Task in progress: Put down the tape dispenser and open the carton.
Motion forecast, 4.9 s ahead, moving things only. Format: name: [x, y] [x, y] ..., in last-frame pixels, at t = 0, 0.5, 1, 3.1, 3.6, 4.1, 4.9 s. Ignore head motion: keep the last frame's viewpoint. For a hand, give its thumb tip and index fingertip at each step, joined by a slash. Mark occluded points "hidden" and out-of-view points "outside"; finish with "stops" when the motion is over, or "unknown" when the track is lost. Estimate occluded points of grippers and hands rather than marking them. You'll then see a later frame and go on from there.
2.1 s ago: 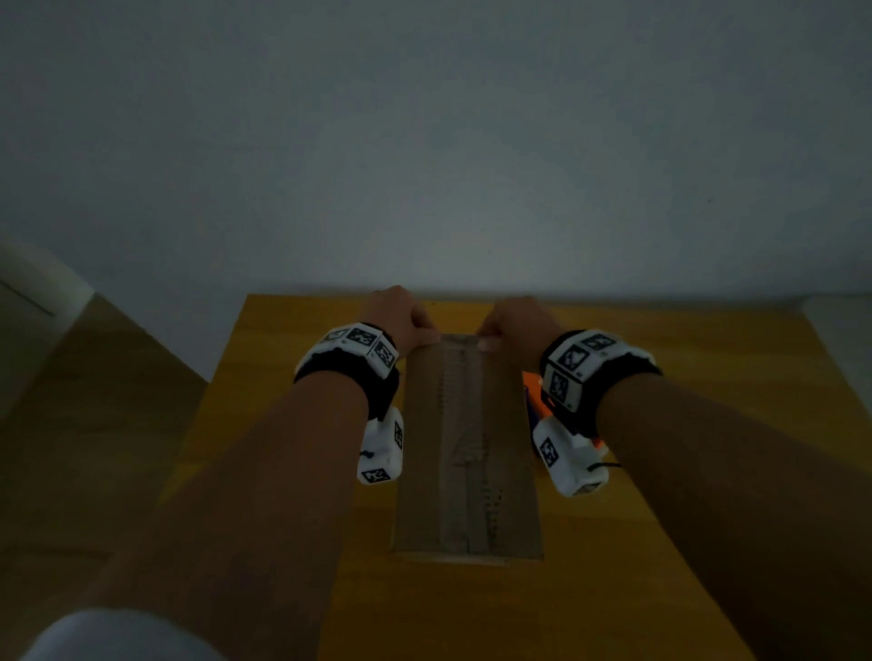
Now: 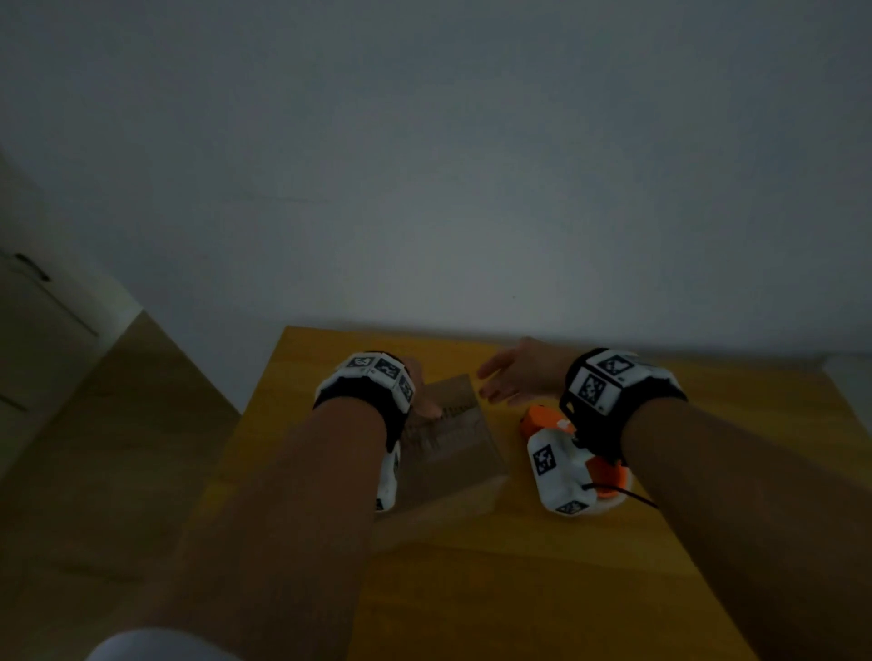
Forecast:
brown cardboard carton: hidden [443, 476] [470, 480] hidden [471, 488] stops
orange and blue tape dispenser: [572, 450] [572, 450] [563, 456] [594, 368] [585, 369] [582, 366] [596, 358]
right hand: [501, 380]/[489, 379] [557, 436]/[587, 443] [571, 483]/[556, 412] [600, 394]/[609, 347] [598, 393]/[609, 344] [579, 390]/[596, 347] [631, 386]/[618, 341]

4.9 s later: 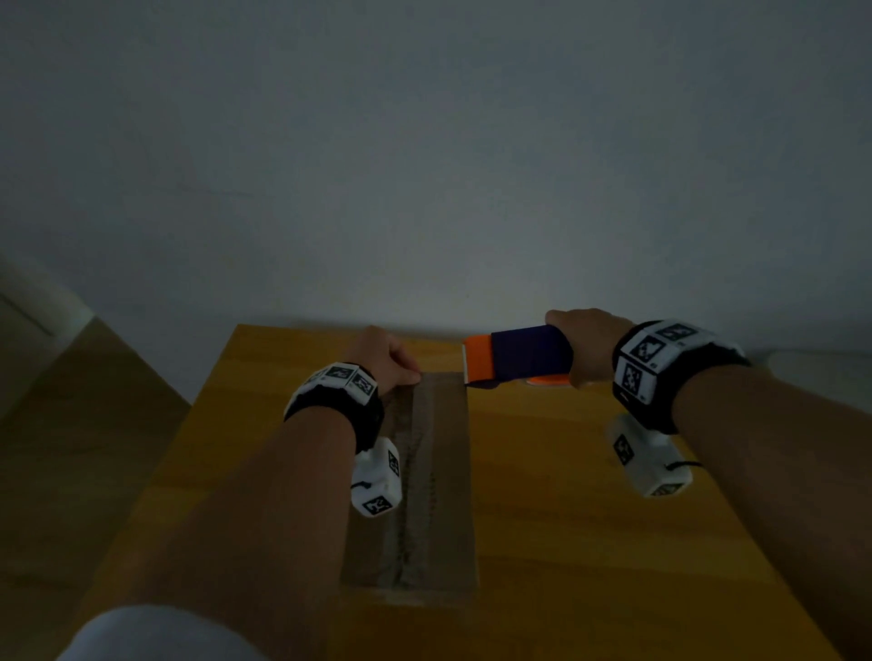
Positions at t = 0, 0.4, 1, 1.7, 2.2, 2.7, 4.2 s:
orange and blue tape dispenser: [529, 356] [539, 358] [507, 407] [501, 416] [471, 426] stops
left hand: [419, 375]/[415, 371] [419, 376]/[414, 373] [421, 378]/[415, 376] [399, 369]/[397, 364] [401, 368]/[398, 364] [394, 369]/[393, 369] [370, 378]/[370, 375]
right hand: [568, 383]/[558, 338] [555, 368]/[549, 332] [517, 383]/[522, 361] [517, 427]/[524, 389] [469, 339]/[466, 343] [425, 380]/[433, 376] [469, 374]/[464, 381]

